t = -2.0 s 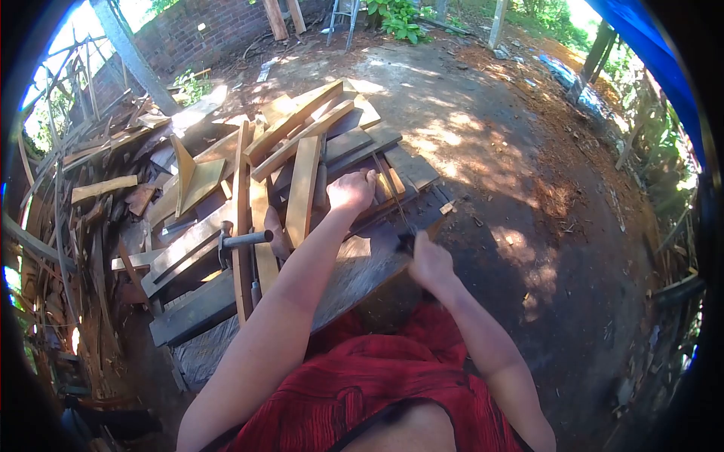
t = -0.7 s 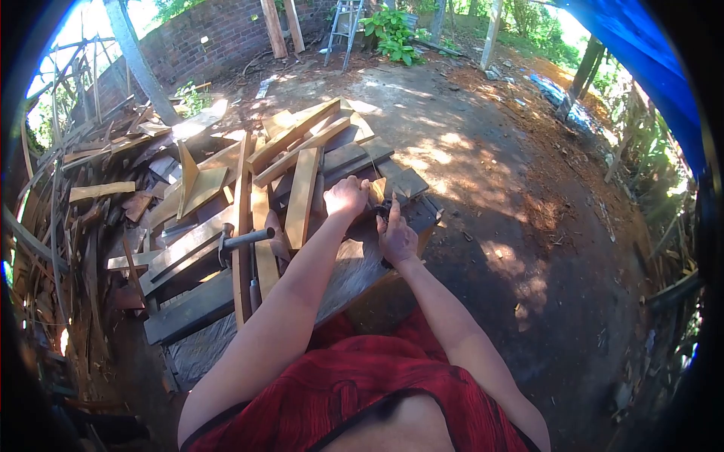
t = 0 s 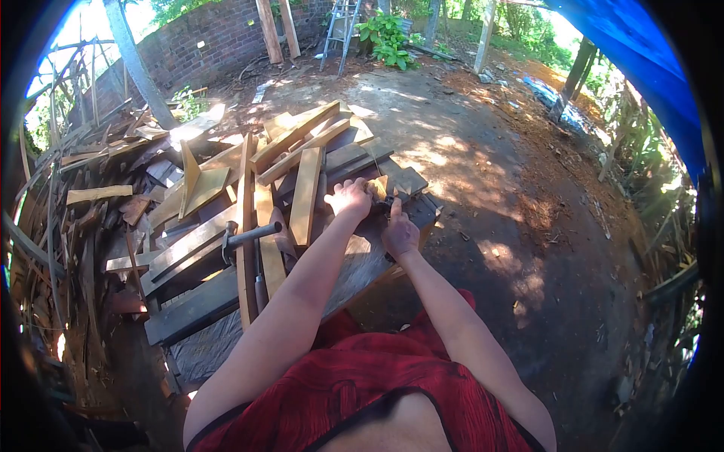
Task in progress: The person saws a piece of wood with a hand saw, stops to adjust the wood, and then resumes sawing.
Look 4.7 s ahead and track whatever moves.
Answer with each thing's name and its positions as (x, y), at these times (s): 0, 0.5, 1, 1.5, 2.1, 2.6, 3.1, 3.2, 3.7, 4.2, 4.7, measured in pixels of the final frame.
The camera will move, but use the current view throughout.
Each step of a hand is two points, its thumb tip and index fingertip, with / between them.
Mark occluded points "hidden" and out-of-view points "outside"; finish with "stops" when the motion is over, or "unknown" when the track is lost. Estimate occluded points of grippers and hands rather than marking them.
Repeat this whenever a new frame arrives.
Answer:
hand saw with black handle: (385, 190) (385, 191) (383, 186) (388, 199) (390, 202) (406, 226) (401, 222) (407, 230) (399, 219) (387, 196) (382, 190)
right hand: (388, 221)/(400, 198) (388, 219)/(401, 199) (389, 216)/(397, 196) (407, 233)/(409, 212) (406, 238)/(410, 217) (422, 269)/(427, 244) (416, 262)/(421, 239) (423, 271)/(427, 248) (412, 258)/(418, 235) (402, 229)/(403, 209) (395, 218)/(397, 201)

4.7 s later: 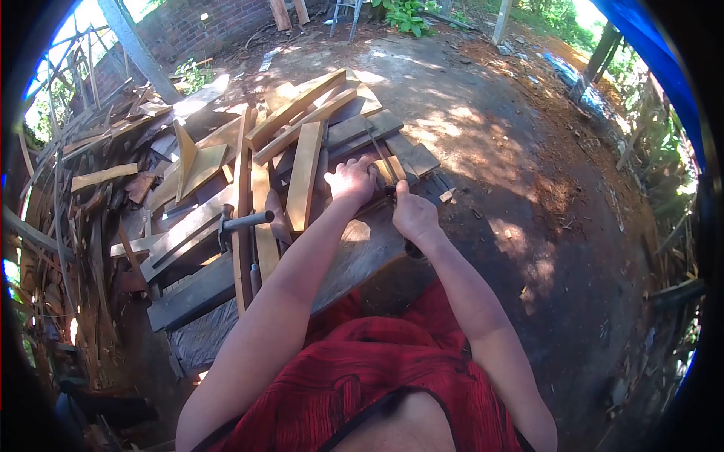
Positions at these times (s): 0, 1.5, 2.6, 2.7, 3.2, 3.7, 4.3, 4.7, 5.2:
hand saw with black handle: (388, 172) (410, 221) (408, 211) (412, 221) (404, 210) (393, 186) (392, 186) (387, 172) (397, 194)
right hand: (401, 204)/(404, 185) (423, 269)/(432, 246) (423, 262)/(428, 239) (426, 270)/(432, 245) (423, 259)/(427, 235) (411, 227)/(415, 206) (410, 227)/(414, 209) (405, 210)/(407, 191) (416, 237)/(419, 218)

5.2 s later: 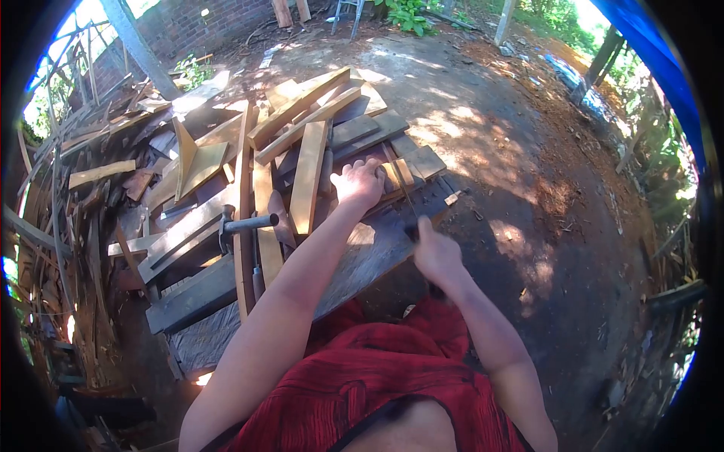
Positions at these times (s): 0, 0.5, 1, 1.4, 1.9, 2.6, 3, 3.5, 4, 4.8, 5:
hand saw with black handle: (405, 198) (416, 223) (413, 215) (393, 171) (395, 175) (395, 175) (403, 192) (416, 221) (414, 218) (406, 197) (394, 174)
right hand: (424, 242)/(426, 223) (428, 274)/(436, 251) (425, 264)/(433, 240) (409, 207)/(410, 191) (411, 210)/(412, 197) (412, 214)/(414, 198) (420, 235)/(422, 217) (434, 271)/(437, 251) (429, 265)/(434, 241) (425, 243)/(426, 224) (410, 214)/(411, 198)

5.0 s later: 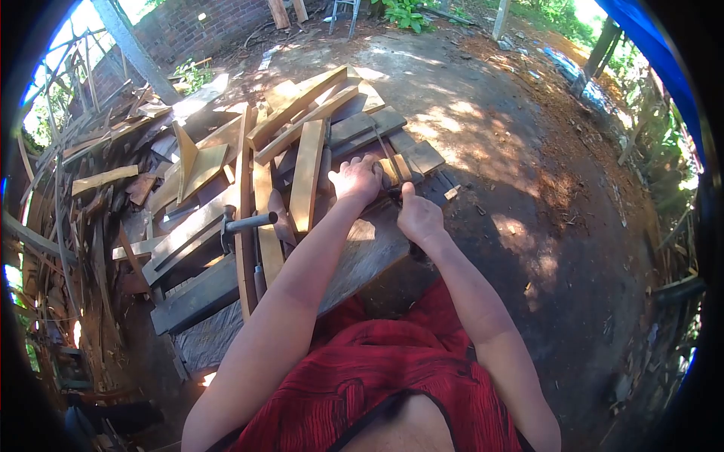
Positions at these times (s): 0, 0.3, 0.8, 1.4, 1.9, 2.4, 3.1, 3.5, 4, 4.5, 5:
hand saw with black handle: (391, 169) (416, 218) (412, 211) (408, 207) (400, 185) (391, 169) (395, 177) (398, 174) (404, 194) (416, 219) (415, 207)
right hand: (408, 208)/(409, 193) (437, 271)/(440, 249) (430, 258)/(432, 239) (428, 256)/(430, 236) (418, 228)/(420, 209) (408, 205)/(409, 191) (413, 219)/(416, 204) (410, 210)/(413, 195) (424, 239)/(427, 223) (434, 263)/(437, 247) (429, 251)/(431, 236)

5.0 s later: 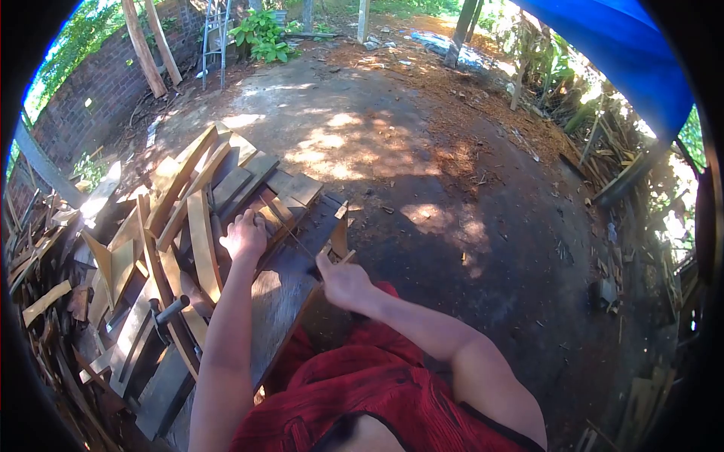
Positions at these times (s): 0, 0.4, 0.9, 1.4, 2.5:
hand saw with black handle: (300, 243) (278, 218) (278, 218) (268, 209) (265, 216)
left hand: (258, 219)/(253, 217) (258, 219)/(253, 215) (258, 219)/(254, 217) (244, 216)/(234, 207) outside
right hand: (330, 278)/(327, 263) (296, 245)/(294, 231) (301, 247)/(299, 234) (277, 265)/(290, 227) (278, 261)/(282, 223)

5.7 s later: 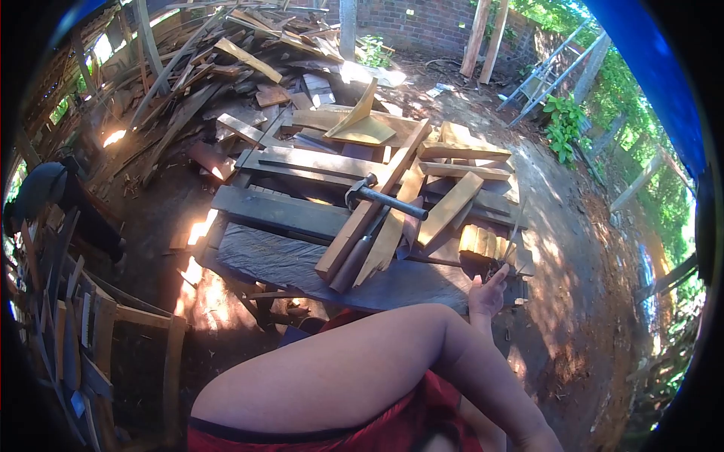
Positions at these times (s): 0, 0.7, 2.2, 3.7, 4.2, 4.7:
hand saw with black handle: hidden (510, 250) (506, 281) (505, 275) (508, 251) (508, 242)

